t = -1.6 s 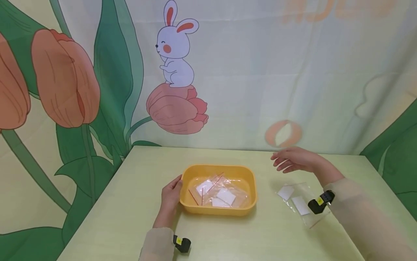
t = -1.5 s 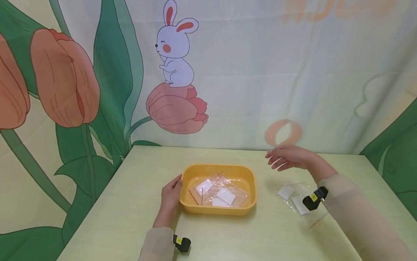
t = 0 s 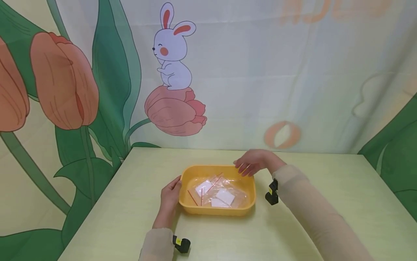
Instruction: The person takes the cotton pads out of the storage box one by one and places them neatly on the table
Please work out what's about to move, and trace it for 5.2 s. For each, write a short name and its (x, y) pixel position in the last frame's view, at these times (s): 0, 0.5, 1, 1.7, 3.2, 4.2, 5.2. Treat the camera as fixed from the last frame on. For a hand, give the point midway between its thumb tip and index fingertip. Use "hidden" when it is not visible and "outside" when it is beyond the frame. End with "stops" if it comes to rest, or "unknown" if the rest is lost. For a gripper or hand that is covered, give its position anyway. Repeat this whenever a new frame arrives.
clear zip bag with white cotton pad: (226, 196) (226, 196) (226, 196) (225, 196) (224, 194) (227, 187) (233, 180)
right hand: (228, 163) (224, 168) (223, 174) (222, 178) (221, 176) (221, 170) (227, 165)

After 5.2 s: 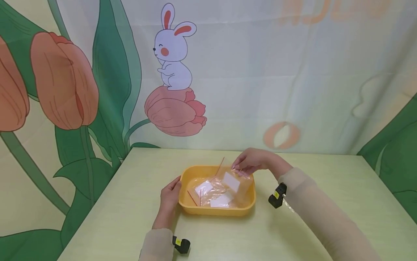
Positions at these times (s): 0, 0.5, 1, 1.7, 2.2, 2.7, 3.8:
clear zip bag with white cotton pad: (233, 181) (244, 178) (254, 180) (274, 182) (290, 188) (304, 198) (314, 204)
right hand: (227, 165) (238, 163) (248, 165) (266, 169) (280, 175) (293, 183) (305, 191)

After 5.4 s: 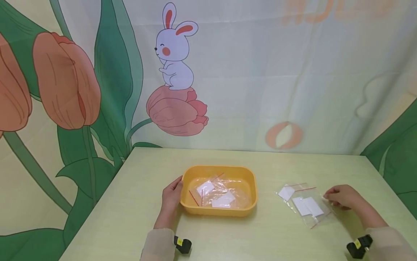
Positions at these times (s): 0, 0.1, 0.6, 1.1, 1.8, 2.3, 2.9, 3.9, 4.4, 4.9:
right hand: (308, 189) (309, 187) (306, 176) (299, 166) (278, 154) (263, 152) (247, 155) (225, 160) (220, 165) (219, 170)

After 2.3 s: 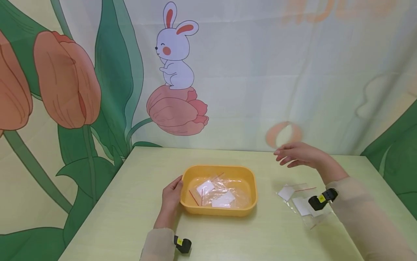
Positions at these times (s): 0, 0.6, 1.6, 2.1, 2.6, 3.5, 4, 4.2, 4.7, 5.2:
right hand: (263, 152) (248, 155) (225, 159) (220, 165) (219, 170) (219, 178) (221, 183) (222, 184) (221, 183) (221, 178)

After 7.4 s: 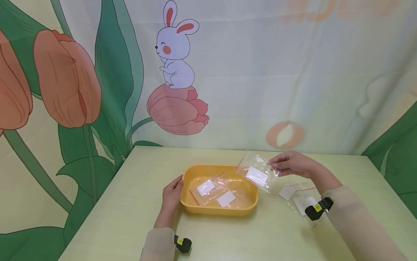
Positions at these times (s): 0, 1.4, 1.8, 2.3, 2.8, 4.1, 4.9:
clear zip bag with white cotton pad: (257, 173) (290, 197) (293, 202) stops
right hand: (259, 162) (288, 187) (291, 191) (291, 192) (292, 193) (289, 172) (268, 160)

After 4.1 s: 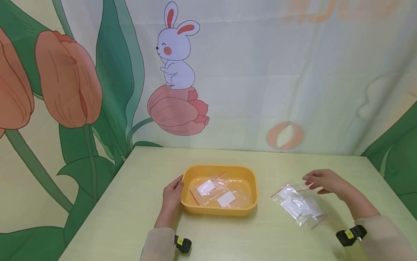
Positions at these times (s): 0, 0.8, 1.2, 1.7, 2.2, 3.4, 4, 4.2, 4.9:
right hand: (289, 173) (268, 160) (259, 158) (248, 157) (237, 158) (217, 165) (214, 170) (215, 171) (214, 178)

